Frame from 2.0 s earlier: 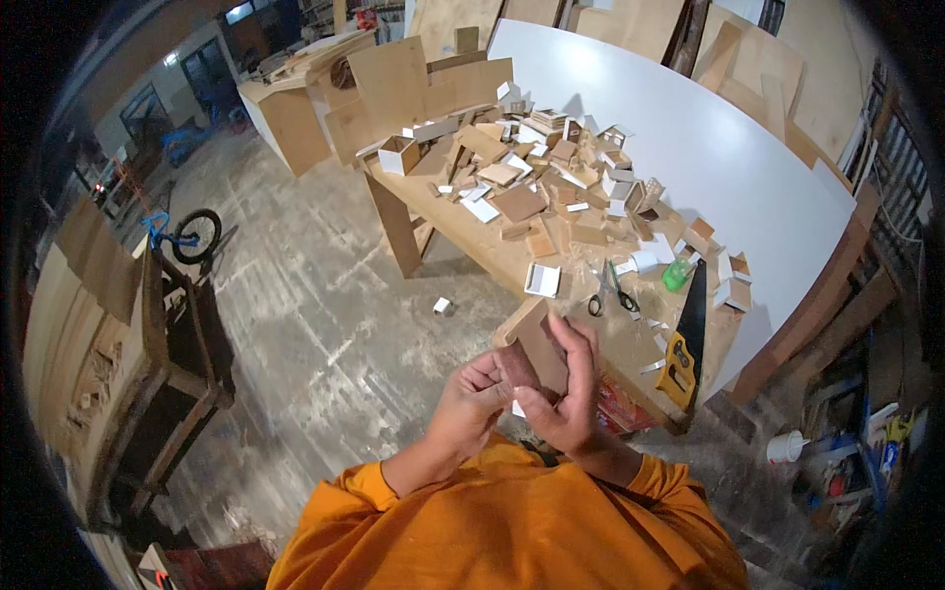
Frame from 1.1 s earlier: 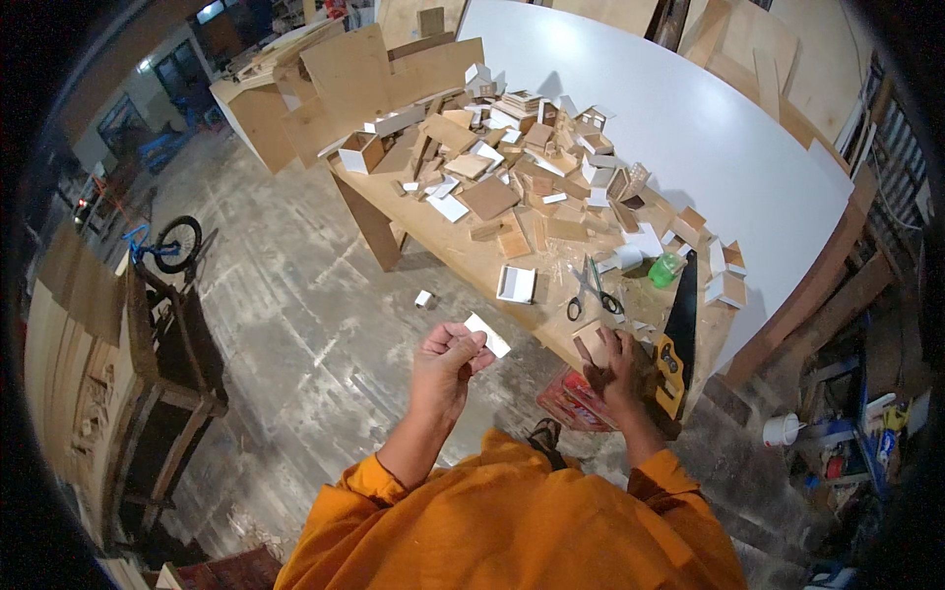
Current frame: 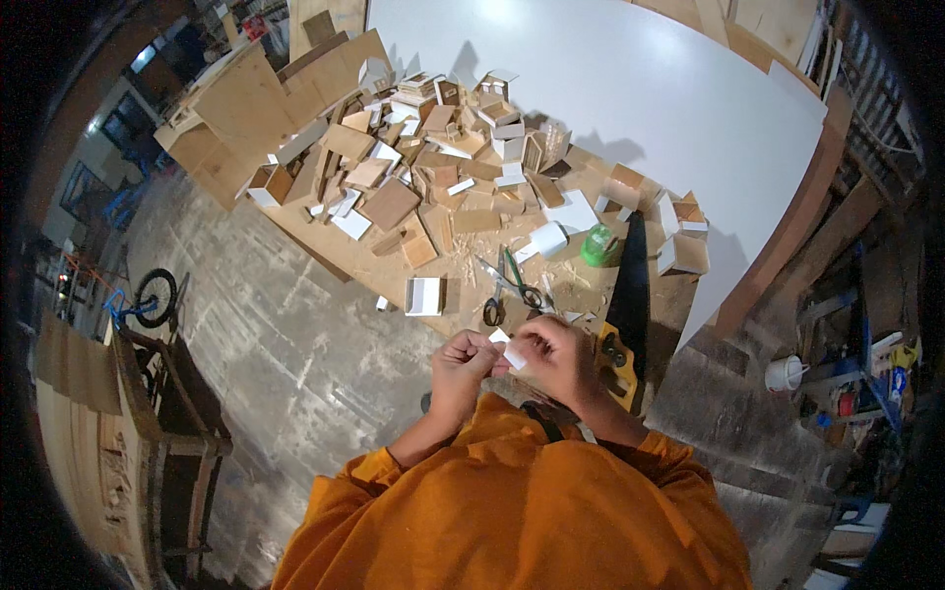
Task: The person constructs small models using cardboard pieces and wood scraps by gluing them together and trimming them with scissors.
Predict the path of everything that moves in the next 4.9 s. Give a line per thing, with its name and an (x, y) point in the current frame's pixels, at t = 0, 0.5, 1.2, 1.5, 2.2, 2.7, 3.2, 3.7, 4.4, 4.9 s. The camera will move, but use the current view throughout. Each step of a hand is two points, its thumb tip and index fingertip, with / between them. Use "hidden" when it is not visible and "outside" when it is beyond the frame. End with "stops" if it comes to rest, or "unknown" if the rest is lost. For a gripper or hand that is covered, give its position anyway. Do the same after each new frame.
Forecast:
small white rectangular panel: (506, 350) (479, 347) (461, 339) (477, 342) (507, 333) hidden hidden hidden hidden hidden
left hand: (493, 343)/(492, 349) (467, 343)/(467, 343) (455, 343)/(452, 337) (469, 342)/(466, 337) (506, 338)/(504, 328) (580, 286)/(586, 272) (574, 286)/(582, 274) (583, 277)/(584, 268) (579, 280)/(588, 266) (577, 284)/(582, 275)
right hand: (519, 336)/(527, 342) (486, 340)/(497, 347) (477, 346)/(476, 336) (616, 249)/(623, 237) (615, 246)/(616, 234) (614, 252)/(614, 242) (610, 247)/(611, 245) (610, 248)/(616, 245) (606, 245)/(607, 242) (606, 244)/(607, 241)

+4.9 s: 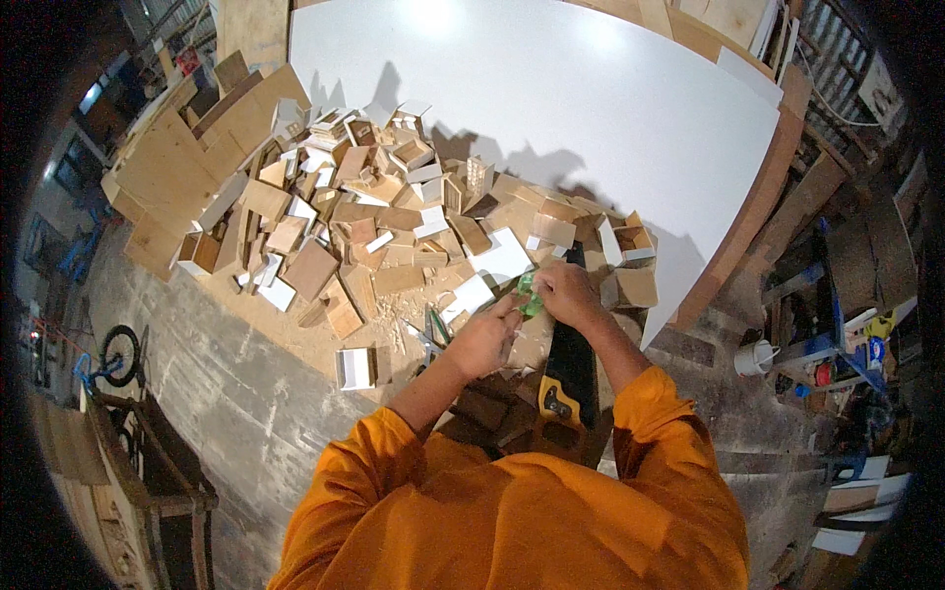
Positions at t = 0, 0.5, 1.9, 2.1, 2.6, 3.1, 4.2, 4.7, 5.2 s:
small white rectangular panel: hidden hidden hidden hidden hidden (507, 321) (488, 359) (497, 380) (511, 388)
thin glue applicator stick: (533, 285) hidden hidden hidden (536, 284) (552, 305) (515, 364) (542, 389) (530, 368)
left hand: (511, 335)/(516, 326) (510, 340)/(516, 325) (511, 332)/(522, 312) (513, 332)/(524, 314) (516, 322)/(523, 310) (501, 316)/(500, 314) (468, 351)/(472, 343) (476, 367)/(484, 353) (496, 374)/(505, 367)
right hand: (540, 285)/(542, 281) (534, 287)/(529, 283) (537, 293)/(538, 293) (538, 294)/(537, 293) (547, 286)/(544, 279) (577, 295)/(565, 294) (534, 383)/(531, 362) (573, 386)/(559, 367) (554, 373)/(547, 352)

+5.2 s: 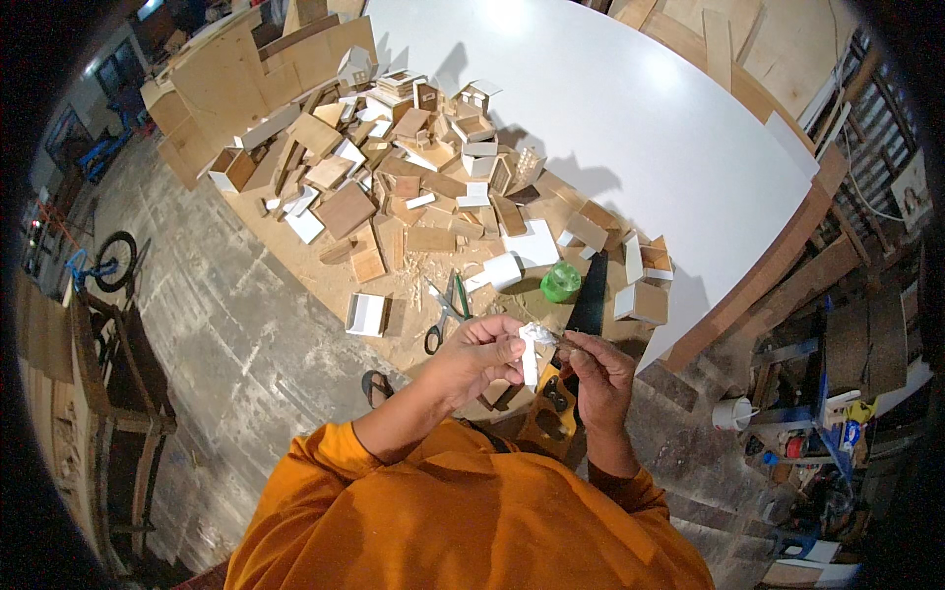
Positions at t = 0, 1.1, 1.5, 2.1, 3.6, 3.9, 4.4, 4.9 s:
small white rectangular panel: (529, 358) (518, 354) (518, 352) (517, 353) (443, 347) (423, 352) (386, 351) (363, 352)
thin glue applicator stick: (554, 341) (540, 361) (549, 371) (565, 360) (576, 279) stops
left hand: (518, 341)/(527, 337) (501, 334)/(507, 323) (500, 333)/(506, 323) (499, 337)/(506, 324) (429, 343)/(429, 343) (410, 350)/(411, 352) (372, 352)/(372, 355) (353, 352)/(355, 356)
right hand: (572, 354)/(568, 334) (554, 367)/(537, 363) (564, 382)/(551, 374) (576, 379)/(572, 362) (583, 287)/(583, 272) (523, 315)/(518, 302) (402, 374)/(403, 359) (379, 358)/(375, 350)

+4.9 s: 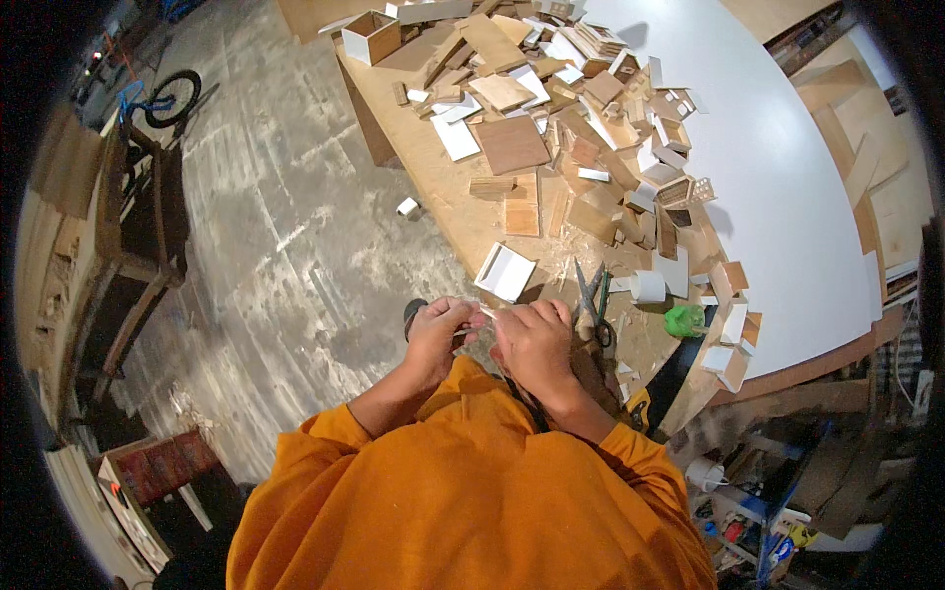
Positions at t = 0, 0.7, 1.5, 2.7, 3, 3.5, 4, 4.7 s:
small white rectangular panel: (483, 310) (499, 291) (496, 291) (496, 290) (492, 289) (490, 288) (490, 286) (502, 296)
left hand: (467, 303)/(467, 308) (472, 289)/(492, 260) stops
right hand: (502, 325)/(503, 316) (525, 297)/(524, 292) (516, 299)/(518, 294) (515, 299)/(516, 293) (501, 294)/(502, 282) (500, 291)/(501, 288) (500, 293)/(501, 290) (533, 293)/(538, 298)

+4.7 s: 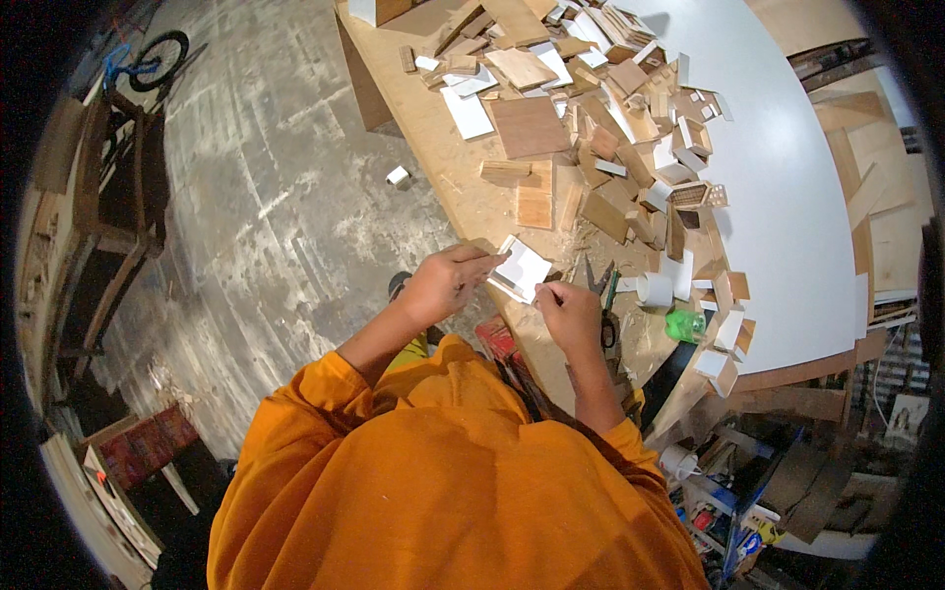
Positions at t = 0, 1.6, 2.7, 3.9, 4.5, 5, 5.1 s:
left hand: (478, 276)/(502, 257) (481, 289)/(482, 270) (485, 286)/(482, 275) stops
right hand: (539, 287)/(542, 292) (527, 295)/(528, 284) (531, 305)/(534, 299) (505, 291)/(509, 289) (553, 291)/(557, 274) (531, 305)/(535, 302) (531, 305)/(535, 303)

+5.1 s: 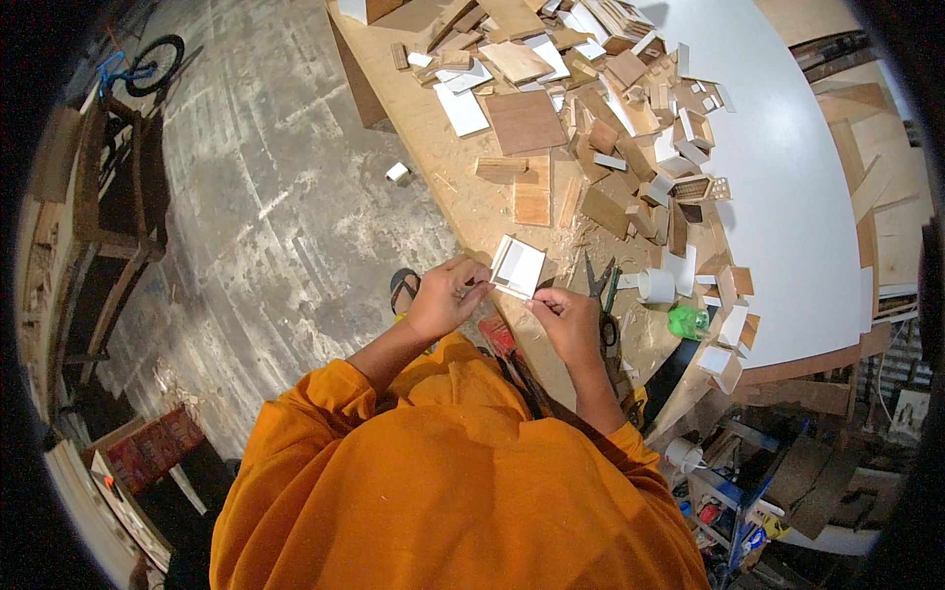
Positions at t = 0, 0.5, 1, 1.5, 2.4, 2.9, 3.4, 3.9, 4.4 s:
left hand: (488, 288)/(483, 278) (484, 281)/(478, 274) (482, 264)/(479, 263) (489, 274)/(483, 269) (481, 271)/(481, 270) stops
right hand: (531, 303)/(535, 300) (544, 295)/(546, 296) (543, 275)/(550, 286) (536, 279)/(541, 285) (547, 276)/(550, 287) (602, 285)/(601, 283) (634, 312)/(634, 307) (637, 322)/(638, 319) (629, 327)/(630, 324)

